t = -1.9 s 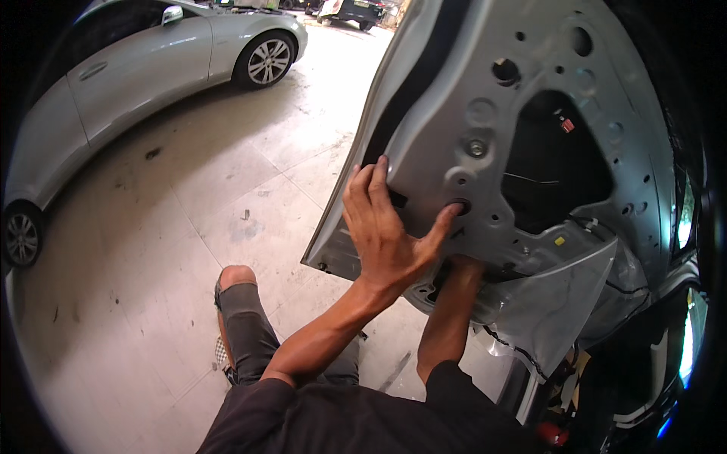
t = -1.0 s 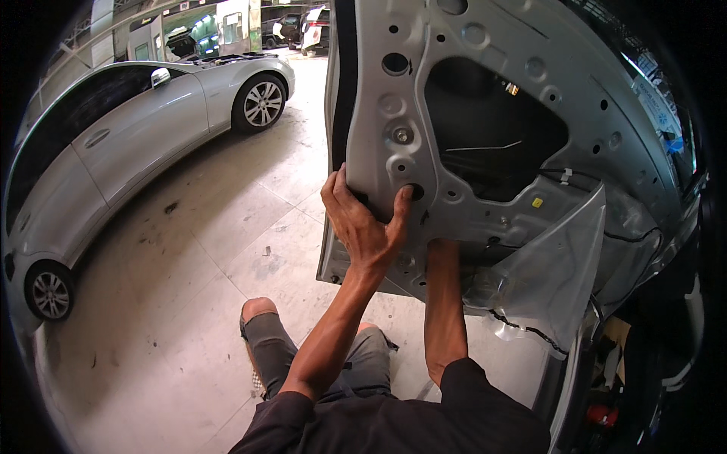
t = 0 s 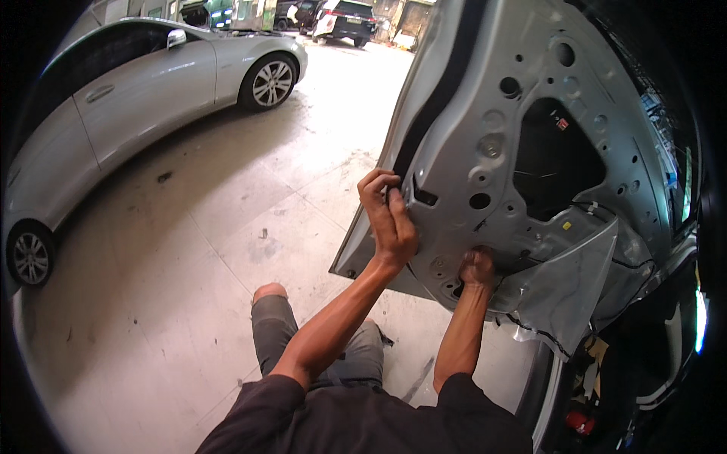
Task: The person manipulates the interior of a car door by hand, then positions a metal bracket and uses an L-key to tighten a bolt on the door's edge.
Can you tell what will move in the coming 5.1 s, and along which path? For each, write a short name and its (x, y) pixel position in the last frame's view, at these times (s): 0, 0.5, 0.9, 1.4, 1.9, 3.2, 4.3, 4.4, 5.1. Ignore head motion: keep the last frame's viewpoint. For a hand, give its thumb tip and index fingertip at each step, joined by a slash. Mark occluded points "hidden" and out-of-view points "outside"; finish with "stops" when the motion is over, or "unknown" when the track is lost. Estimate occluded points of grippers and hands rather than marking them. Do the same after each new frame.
left hand: (393, 197)/(393, 181) (397, 216)/(395, 203) (311, 273)/(310, 262) (324, 270)/(322, 264) (470, 206)/(427, 128) (463, 199)/(429, 131) (355, 186)/(342, 147) (309, 224)/(310, 208) (288, 303)/(289, 302)
right hand: (475, 260)/(477, 224) (488, 255)/(490, 219) (498, 253)/(505, 219) (475, 246)/(490, 209) (450, 236)/(465, 191) (448, 244)/(465, 206) (463, 258)/(474, 212) (468, 268)/(479, 226) (495, 285)/(506, 248)

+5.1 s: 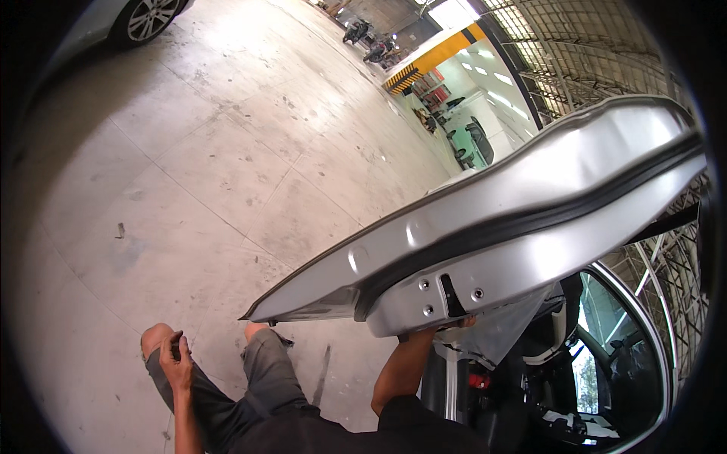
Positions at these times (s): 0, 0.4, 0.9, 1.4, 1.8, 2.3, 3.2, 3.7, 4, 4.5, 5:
left hand: (181, 339)/(180, 335) (195, 337)/(188, 329) (193, 336)/(186, 330) (150, 346)/(126, 339) (165, 367)/(137, 361) (169, 371)/(141, 365) (211, 351)/(180, 340) (421, 354)/(434, 328) (521, 292)/(526, 271) (477, 291)/(469, 232) (476, 290)/(473, 233)
right hand: (431, 308)/(438, 269) (429, 311)/(438, 274) (424, 308)/(437, 270) (412, 316)/(415, 268) (411, 315)/(398, 278) (404, 325)/(377, 297) (407, 315)/(408, 289) (424, 247)/(408, 239) (431, 289)/(431, 259) (425, 286)/(433, 246) (399, 376)/(410, 357)

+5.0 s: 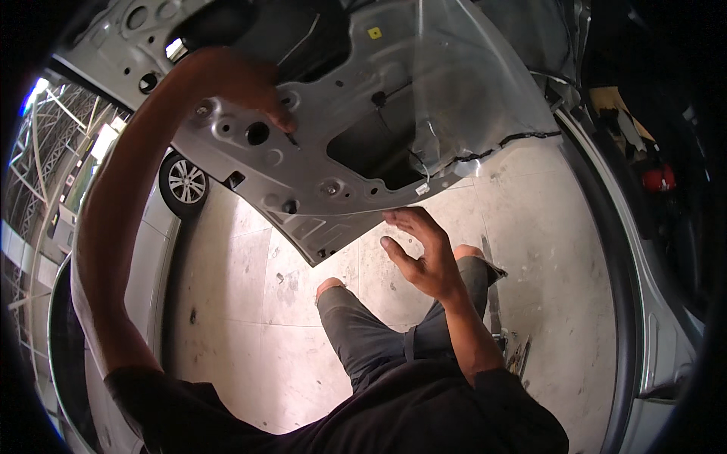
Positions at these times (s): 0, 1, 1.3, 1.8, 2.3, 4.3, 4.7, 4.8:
left hand: (292, 130)/(272, 103) (307, 128)/(295, 99) (303, 129)/(297, 103) (299, 124)/(299, 96) (305, 129)/(292, 99) (274, 93)/(261, 96) (293, 106)/(277, 82) (292, 110)/(283, 79)
right hand: (383, 240)/(387, 213) (285, 126)/(335, 119) (278, 121)/(336, 111) (264, 141)/(355, 100) (316, 214)/(313, 191) (503, 354)/(508, 352) (505, 334)/(506, 329) (505, 335)/(505, 332)

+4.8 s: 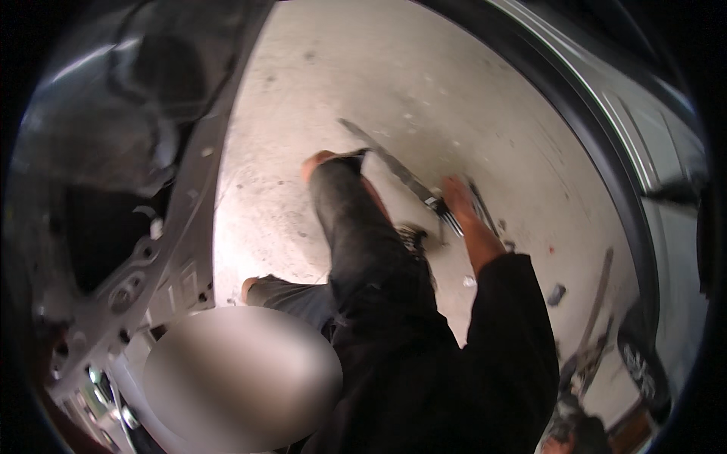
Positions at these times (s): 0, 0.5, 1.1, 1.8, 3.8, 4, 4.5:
left hand: (63, 288)/(47, 262) (69, 316)/(46, 292) (52, 308)/(54, 289) (44, 338)/(44, 316) (94, 365)/(86, 361) (93, 357)/(86, 354) (91, 357)/(84, 351)
right hand: (445, 187)/(443, 183) (434, 171)/(433, 176) (177, 285)/(203, 287) (199, 284)/(217, 285) (176, 305)/(174, 296) (177, 301)/(177, 292) (189, 301)/(183, 295)

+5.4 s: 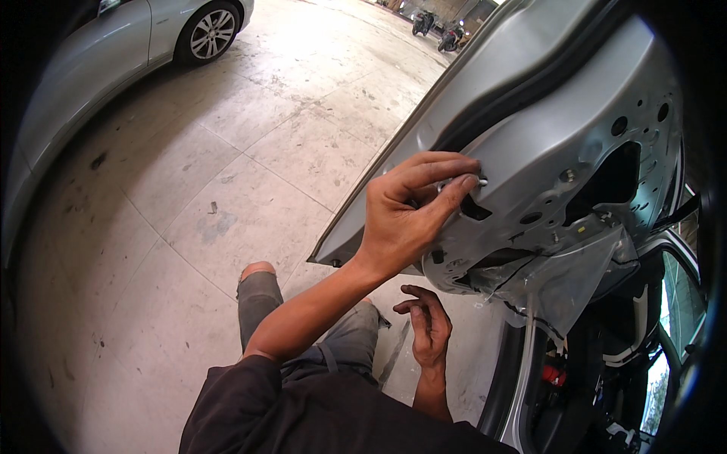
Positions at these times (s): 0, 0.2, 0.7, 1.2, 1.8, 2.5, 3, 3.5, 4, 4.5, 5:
left hand: (467, 186)/(472, 167) (462, 183)/(464, 173) (470, 191)/(469, 173) (477, 192)/(469, 175) (471, 189)/(462, 186) (481, 179)/(460, 174) (481, 180)/(454, 185) (463, 190)/(467, 171) (298, 306)/(310, 308) (314, 313)/(326, 316) (319, 300)/(328, 298)
right hand: (418, 308)/(411, 290) (418, 306)/(411, 289) (412, 307)/(407, 290) (410, 307)/(405, 290) (408, 305)/(404, 288) (406, 304)/(401, 288) (403, 305)/(400, 288) (405, 307)/(403, 289) (318, 331)/(320, 317) (332, 326)/(334, 316) (452, 294)/(476, 277)

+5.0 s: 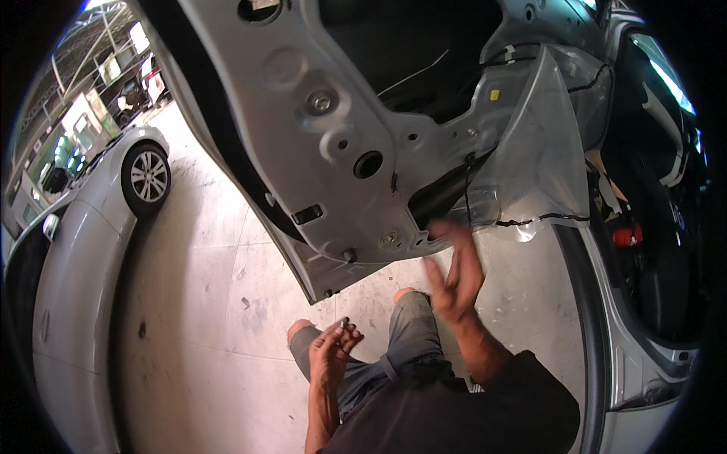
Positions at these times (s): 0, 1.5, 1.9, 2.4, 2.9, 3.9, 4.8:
small silver bolt: (342, 323) (330, 308) (321, 238) (321, 214) (320, 210) (320, 212) hidden
left hand: (337, 329)/(345, 322) (325, 313)/(329, 302) (316, 253)/(316, 237) (317, 228)/(312, 208) (324, 221)/(317, 203) (321, 226)/(313, 208) (312, 211)/(305, 217)
right hand: (413, 267)/(429, 232) (415, 191)/(407, 141) (446, 175)/(428, 124) (451, 172)/(427, 121) (449, 171)/(426, 124) (448, 175)/(426, 124) (450, 169)/(426, 127)

